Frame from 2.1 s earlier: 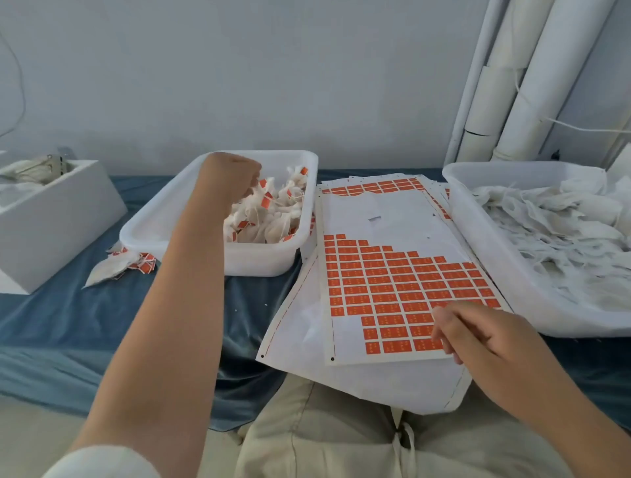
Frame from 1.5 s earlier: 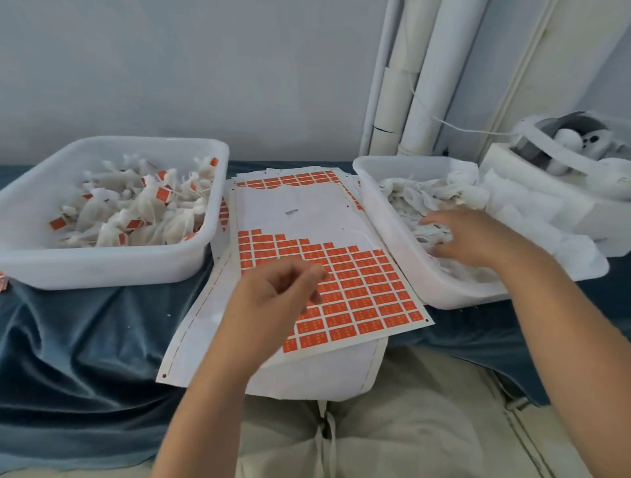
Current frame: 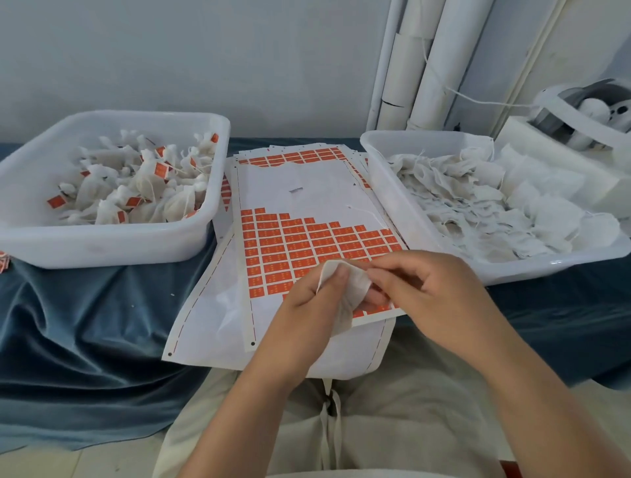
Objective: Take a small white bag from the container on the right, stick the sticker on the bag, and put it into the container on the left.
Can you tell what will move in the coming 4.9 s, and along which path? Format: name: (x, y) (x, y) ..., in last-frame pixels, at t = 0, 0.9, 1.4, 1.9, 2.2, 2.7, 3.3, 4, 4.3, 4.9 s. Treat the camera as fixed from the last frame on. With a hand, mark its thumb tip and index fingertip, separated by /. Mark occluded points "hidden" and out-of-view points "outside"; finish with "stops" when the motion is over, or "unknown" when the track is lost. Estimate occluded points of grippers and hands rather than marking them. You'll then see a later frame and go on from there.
small white drawstring bag: (345, 292) (340, 321) (349, 331) (351, 310) (341, 301) (343, 330) (347, 361) (339, 326) (337, 319) (338, 328)
left hand: (346, 256)/(369, 255) (364, 281)/(360, 317) (371, 302)/(382, 315) (357, 281)/(375, 290) (346, 268)/(361, 272) (356, 301)/(336, 328) (353, 321)/(371, 338) (351, 286)/(382, 308) (341, 278)/(367, 300) (350, 281)/(377, 308)
right hand: (367, 272)/(356, 271) (404, 245)/(426, 268) (412, 240)/(412, 261) (359, 275)/(347, 286) (354, 297)/(348, 315) (368, 308)/(365, 309) (359, 317)/(359, 320) (374, 285)/(359, 289) (365, 286)/(358, 296) (378, 289)/(377, 300)

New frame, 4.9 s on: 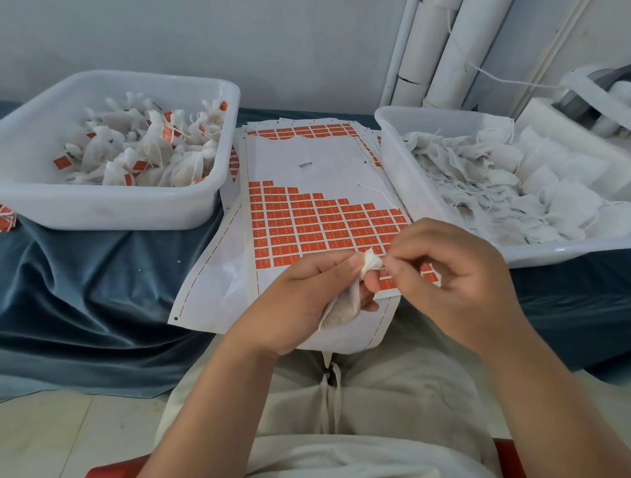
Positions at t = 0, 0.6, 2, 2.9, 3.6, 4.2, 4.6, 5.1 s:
small white drawstring bag: (346, 299) (344, 304) (340, 302) (339, 286) (338, 280) (346, 252) (355, 268) (398, 288)
left hand: (361, 253)/(387, 280) (361, 262)/(383, 291) (363, 258)/(373, 287) (356, 236)/(363, 267) (339, 226)/(360, 228) (354, 231)/(362, 249) (375, 245)/(368, 259) (259, 198)/(272, 193)
right hand: (389, 262)/(387, 273) (382, 265)/(377, 281) (379, 261)/(374, 259) (380, 248)/(370, 250) (399, 247)/(386, 252) (403, 225)/(403, 225) (412, 222)/(416, 222) (414, 226)/(418, 223)

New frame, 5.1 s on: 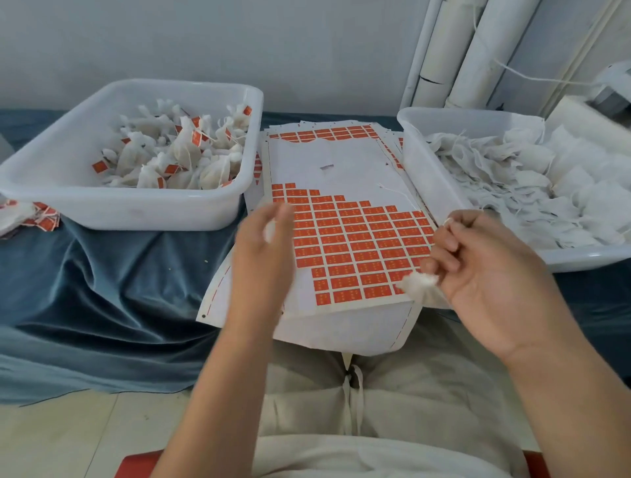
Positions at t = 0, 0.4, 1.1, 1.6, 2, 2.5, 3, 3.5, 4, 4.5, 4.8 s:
small white drawstring bag: (424, 292) (391, 319) (410, 301) (402, 302) (395, 302) (387, 303) (388, 313) (370, 304) (387, 334) (368, 334) (359, 325)
orange sticker: (310, 262) (310, 262) (310, 262) (312, 246) (327, 245) (380, 210) (358, 231) (379, 262) (396, 272) (398, 275) (390, 274)
sheet of orange stickers: (347, 216) (350, 218) (338, 204) (348, 208) (348, 212) (342, 212) stops
left hand: (286, 201)/(298, 195) (272, 223)/(266, 217) (296, 253)/(298, 241) (317, 258)/(316, 270) (315, 266)/(320, 267) (373, 225)/(364, 223) (353, 232)/(350, 245) (367, 259)/(360, 269) (379, 264)/(377, 273) (374, 267)/(374, 277) (368, 253)/(375, 266)
right hand: (441, 229)/(446, 226) (398, 243)/(379, 246) (361, 237)/(358, 246) (303, 257)/(311, 251) (327, 240)/(341, 263) (406, 209)/(436, 241) (409, 248)/(383, 226) (403, 255)/(384, 220) (402, 247)/(386, 226) (399, 249)/(388, 231) (397, 251)/(387, 235)

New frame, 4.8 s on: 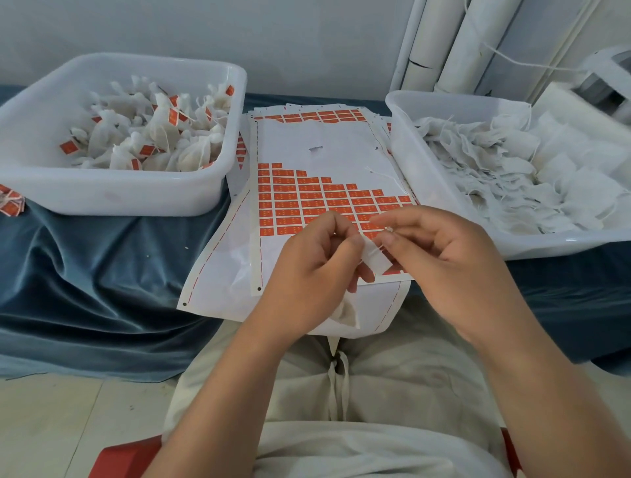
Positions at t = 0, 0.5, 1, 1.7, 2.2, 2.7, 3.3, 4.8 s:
small white drawstring bag: (344, 310) (341, 319) (336, 316) (331, 299) (339, 299) (189, 163) (157, 128) hidden
orange sticker: (375, 257) (367, 254) (374, 260) (368, 255) (368, 246) (219, 77) hidden hidden
left hand: (354, 237)/(361, 250) (355, 244)/(380, 257) (365, 251)/(378, 264) (360, 241)/(370, 246) (357, 236)/(367, 247) (205, 46)/(208, 80) (148, 92)/(149, 128) (474, 279)/(392, 165)
right hand: (383, 234)/(373, 218) (383, 229)/(370, 216) (384, 223)/(368, 213) (365, 227)/(355, 227) (373, 238)/(374, 270) (403, 210)/(385, 255) (413, 211)/(404, 235) (480, 112)/(465, 145)

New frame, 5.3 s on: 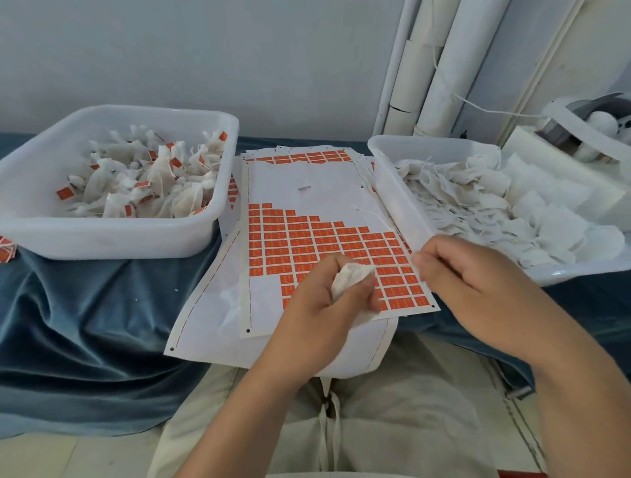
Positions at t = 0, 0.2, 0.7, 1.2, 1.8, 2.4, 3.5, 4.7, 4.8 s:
small white drawstring bag: (353, 286) (347, 302) (362, 320) (356, 319) (346, 297) (375, 334) (337, 327) stops
left hand: (375, 272)/(375, 273) (380, 273)/(385, 295) (376, 284)/(381, 317) (376, 304)/(389, 316) (357, 268)/(378, 275) (362, 321)/(370, 341) (362, 286)/(365, 324) (365, 285)/(366, 316) (363, 284)/(365, 317)
right hand: (416, 254)/(420, 288) (405, 270)/(440, 298) (435, 236)/(454, 250) (439, 242)/(425, 260) (366, 303)/(369, 320) (370, 317)/(380, 315) (375, 297)/(370, 301) (378, 291)/(363, 314) (375, 290)/(363, 311)

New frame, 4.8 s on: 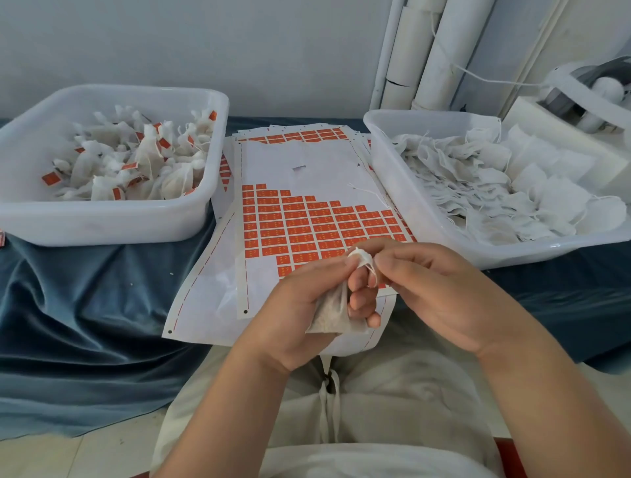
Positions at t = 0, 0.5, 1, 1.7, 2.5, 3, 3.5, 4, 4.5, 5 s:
small white drawstring bag: (337, 306) (344, 325) (335, 308) (340, 295) (332, 269) (355, 284) (360, 296) (373, 314) hidden hidden
orange sticker: (259, 252) (259, 252) (259, 252) (259, 252) (259, 252) (259, 252) (259, 252) (259, 252) (272, 235) (279, 232)
left hand: (359, 259)/(362, 292) (375, 284)/(380, 322) (361, 258)/(364, 293) (354, 246)/(370, 286) (350, 236)/(357, 250) (359, 251)/(369, 262) (373, 268)/(373, 276) (258, 238)/(226, 223) (268, 252)/(274, 244) (268, 260)/(276, 248)
right hand: (371, 265)/(360, 287) (390, 293)/(374, 311) (371, 261)/(377, 261) (373, 273)/(368, 285) (392, 240)/(388, 244) (410, 221)/(412, 223) (401, 220)/(406, 229) (357, 242)/(343, 251) (260, 239)/(263, 213) (277, 225)/(283, 234)

